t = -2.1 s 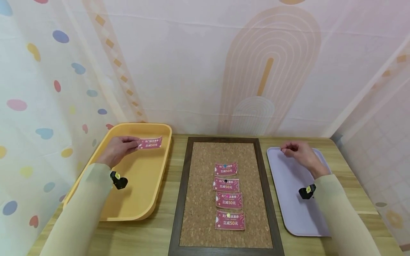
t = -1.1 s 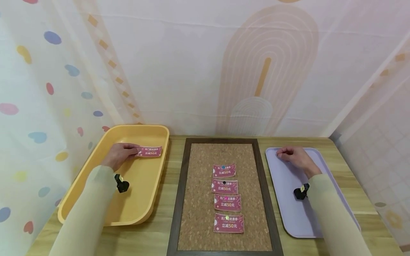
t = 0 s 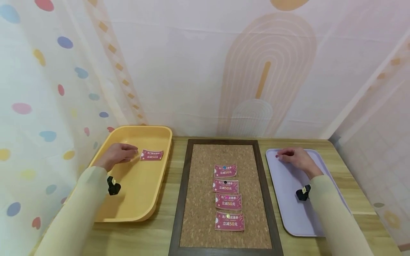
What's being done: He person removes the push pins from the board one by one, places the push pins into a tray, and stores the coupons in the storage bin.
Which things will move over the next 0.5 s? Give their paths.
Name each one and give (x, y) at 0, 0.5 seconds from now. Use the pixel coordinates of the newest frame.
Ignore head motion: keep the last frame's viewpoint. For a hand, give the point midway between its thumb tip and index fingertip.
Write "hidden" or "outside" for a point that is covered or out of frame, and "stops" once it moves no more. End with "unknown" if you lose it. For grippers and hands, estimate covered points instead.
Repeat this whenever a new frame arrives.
left hand: (130, 150) (144, 140)

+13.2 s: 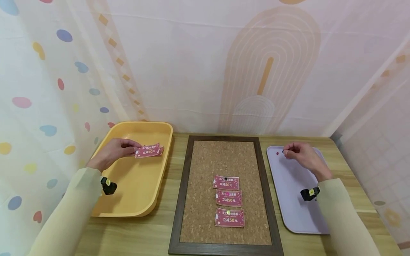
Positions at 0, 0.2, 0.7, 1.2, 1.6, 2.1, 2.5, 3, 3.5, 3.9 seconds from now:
pink coupon: (147, 151) (148, 152) (148, 158) (150, 161) stops
left hand: (130, 148) (131, 150) (132, 156) (135, 157) (135, 158) (133, 152) (140, 143) (156, 144) (172, 151) (185, 158)
right hand: (273, 152) (273, 152) (271, 155) (270, 158) (269, 158) (270, 157) (266, 153) (258, 155) (250, 156) (242, 159)

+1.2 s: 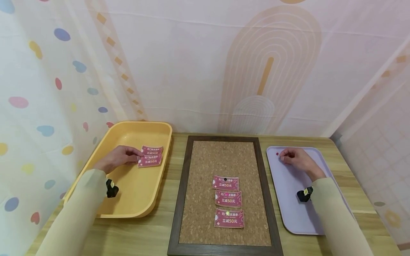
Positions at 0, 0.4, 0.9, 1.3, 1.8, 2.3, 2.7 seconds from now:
left hand: (134, 157) (134, 158) (132, 152) (139, 143) (155, 145) (171, 151) (184, 159)
right hand: (270, 158) (269, 159) (269, 157) (266, 154) (258, 155) (250, 156) (242, 160)

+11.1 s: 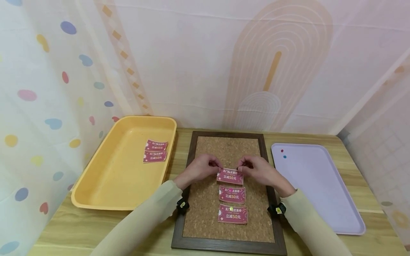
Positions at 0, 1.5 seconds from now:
pink coupon: (230, 176) (217, 166)
black push pin: (238, 169) (250, 163)
left hand: (212, 169) (197, 160)
right hand: (229, 168) (241, 163)

